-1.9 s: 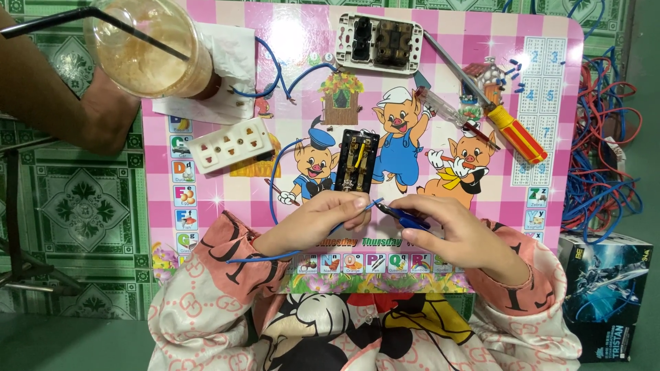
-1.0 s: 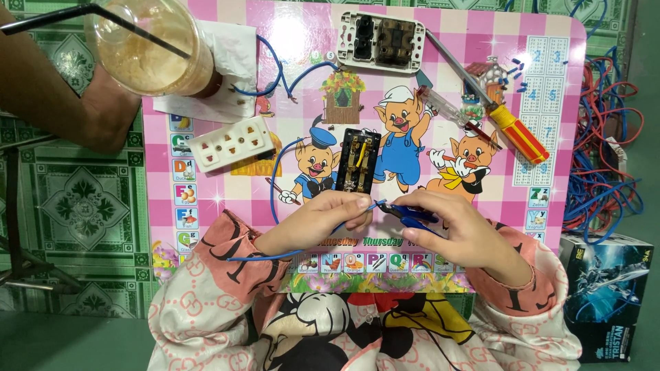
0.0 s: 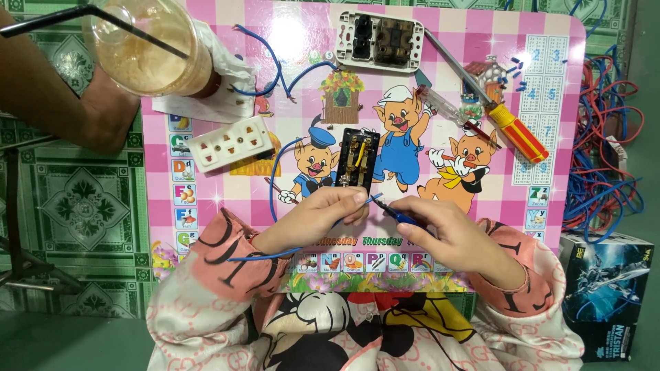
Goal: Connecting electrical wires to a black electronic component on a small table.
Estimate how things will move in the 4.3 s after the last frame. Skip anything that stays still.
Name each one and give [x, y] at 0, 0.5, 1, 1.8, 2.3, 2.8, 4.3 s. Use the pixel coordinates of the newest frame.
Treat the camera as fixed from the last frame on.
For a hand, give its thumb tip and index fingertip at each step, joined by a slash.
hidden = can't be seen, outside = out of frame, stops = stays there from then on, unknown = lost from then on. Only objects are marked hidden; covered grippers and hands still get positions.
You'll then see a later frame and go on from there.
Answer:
short blue wire: [299, 249] [281, 260] [338, 213] [339, 218] [340, 219] [344, 216] [350, 183]
left hand: [361, 193]/[342, 223] [363, 207]/[349, 229] [365, 213]/[349, 227] [366, 220]/[346, 228] [365, 217]/[348, 225] [366, 207]/[356, 214] [354, 184]/[344, 185]
right hand: [403, 226]/[388, 213] [403, 228]/[387, 217] [402, 228]/[387, 214] [404, 228]/[387, 226] [403, 225]/[389, 224] [401, 222]/[386, 219] [408, 217]/[399, 198]

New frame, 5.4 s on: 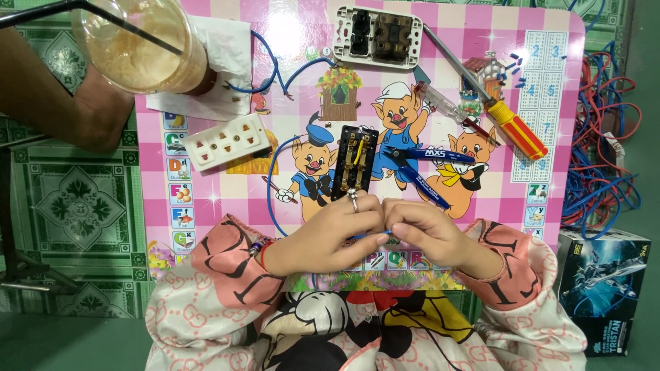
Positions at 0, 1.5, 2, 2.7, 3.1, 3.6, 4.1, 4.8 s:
blue-handled wire cutters: [415, 165] [415, 165] [415, 165] [415, 165] [415, 165] [423, 149] [514, 122] [574, 98]
short blue wire: [356, 238] [324, 256] [321, 257] [318, 264] [309, 261] [303, 201] [318, 203] [318, 203]
left hand: [385, 236]/[370, 242] [363, 202]/[356, 228] [362, 200]/[359, 224] [382, 217]/[366, 245] [370, 206]/[366, 234] [318, 148]/[315, 154] [303, 133]/[295, 134] [294, 125]/[287, 131]
right hand: [395, 221]/[397, 242] [536, 111]/[538, 101] [554, 97]/[543, 77] [394, 222]/[395, 220] [420, 210]/[406, 175] [421, 178]/[427, 129] [504, 143]/[533, 104] [565, 118]/[602, 91]

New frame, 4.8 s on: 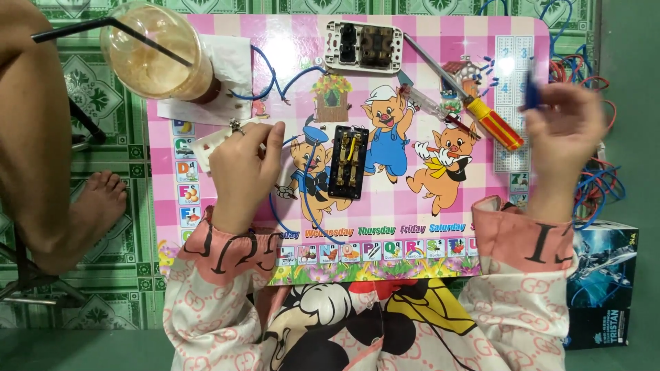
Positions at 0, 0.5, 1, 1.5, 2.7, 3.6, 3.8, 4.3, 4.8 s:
blue-handled wire cutters: [531, 93] [562, 89] [519, 107] [514, 108] stops
short blue wire: [271, 198] [271, 198] [271, 198] [271, 198] [271, 198] [271, 198] [272, 204] [298, 227] [334, 226]
black socket base with brass contacts: [348, 162] [348, 162] [348, 162] [348, 162] [348, 162] [348, 162] [348, 162] [357, 167] [375, 175]
screwdriver with yellow and red handle: [475, 106] [475, 106] [475, 106] [475, 106] [497, 109] [468, 120] [469, 125] stops
left hand: [280, 126]/[274, 134] [283, 128]/[277, 136] [281, 128]/[276, 133] [280, 130]/[275, 134] [284, 131]/[279, 136] [277, 145]/[275, 135] [290, 153]/[285, 140] [319, 163]/[321, 158] [337, 179]/[342, 177]
right hand: [530, 115]/[557, 87] [557, 102]/[570, 84] [507, 121]/[529, 97] [502, 125]/[519, 98] [496, 123]/[508, 116] [464, 125]/[476, 114] [387, 171]/[382, 159] [343, 205]/[360, 130] [364, 222]/[407, 134]

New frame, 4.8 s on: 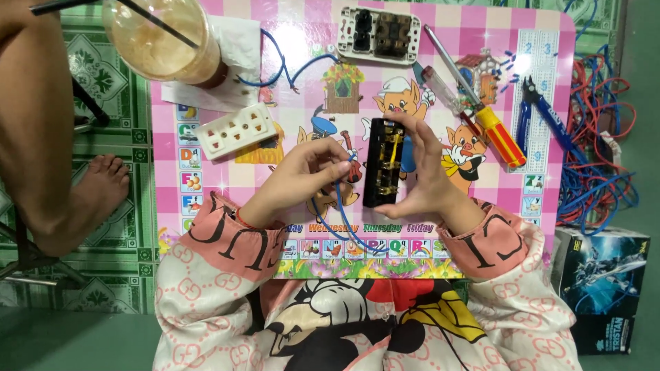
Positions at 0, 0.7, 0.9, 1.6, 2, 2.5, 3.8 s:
short blue wire: [341, 211] [289, 222] [312, 215] [316, 214] [316, 210] [317, 211] [334, 199]
black socket base with brass contacts: [384, 163] [371, 162] [369, 160] [380, 165] [380, 163] [378, 173] [372, 180]
left hand: [344, 166]/[349, 164] [344, 160]/[352, 157] [343, 156]/[350, 155] [345, 151]/[352, 153] [340, 149]/[346, 151] [342, 152]/[348, 154] [361, 175]/[348, 166]
right hand: [370, 211]/[420, 120] [357, 200]/[380, 138] [353, 200]/[396, 111] [387, 179]/[412, 101] [397, 166]/[402, 116] [386, 174]/[393, 137] [395, 163]/[392, 157]

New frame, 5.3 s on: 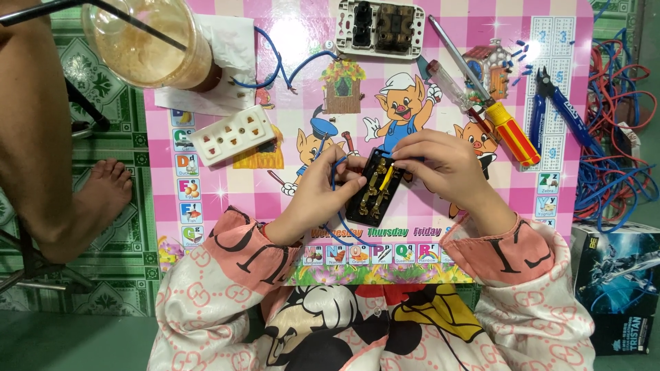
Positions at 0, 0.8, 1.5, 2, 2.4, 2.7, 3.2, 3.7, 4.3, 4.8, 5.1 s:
short blue wire: [337, 206] [334, 195] [302, 163] [319, 143] [295, 158] [296, 166] [319, 203] [321, 223] [330, 229] stops
black socket base with brass contacts: [375, 188] [387, 183] [384, 194] [379, 200] [393, 180] [393, 184] [402, 176] [413, 186] [407, 189] stops
left hand: [362, 180]/[346, 174] [333, 156]/[336, 157] [269, 130]/[272, 127] [288, 126]/[285, 100] [275, 127]/[274, 103] [279, 125]/[283, 106] [331, 158]/[340, 148] [351, 167]/[363, 163] [360, 178]/[372, 172] stops
right hand: [397, 158]/[396, 158] [413, 182]/[388, 169] [408, 191]/[383, 180] [401, 193]/[377, 192] [417, 176]/[391, 167] [416, 176]/[390, 169] [426, 172]/[402, 154] [434, 172]/[409, 172] [428, 174]/[404, 177] [428, 178]/[403, 174] [427, 181]/[402, 173]

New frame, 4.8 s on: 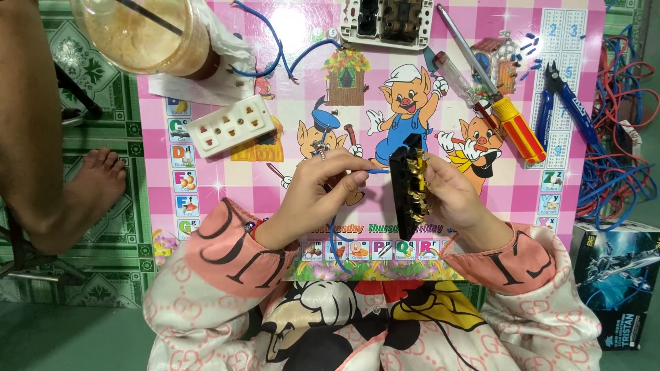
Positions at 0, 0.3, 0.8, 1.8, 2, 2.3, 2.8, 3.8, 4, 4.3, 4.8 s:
short blue wire: [332, 227] [332, 227] [332, 225] [365, 198] [384, 211] [345, 200] [359, 210] [382, 191] [366, 203] [346, 190] [348, 185]
black socket base with brass contacts: [409, 187] [408, 187] [412, 186] [431, 209] [435, 218] [405, 201] [401, 171] [402, 183] [401, 185] [391, 175] [393, 175]
left hand: [364, 169]/[376, 166] [364, 171]/[376, 165] [358, 172]/[371, 166] [378, 205]/[385, 197] [400, 214]/[405, 206] [383, 187]/[386, 179] [357, 151]/[366, 147] [378, 194]/[401, 174] [383, 199]/[389, 187] [360, 189]/[366, 173] [355, 189]/[354, 173]
right hand: [432, 172]/[406, 168] [431, 175]/[405, 167] [435, 170]/[408, 162] [431, 194]/[395, 189] [430, 191]/[409, 204] [403, 184]/[383, 192] [372, 224]/[415, 138] [429, 210]/[396, 165] [423, 217]/[399, 163] [379, 215]/[398, 154] [379, 208]/[407, 164]

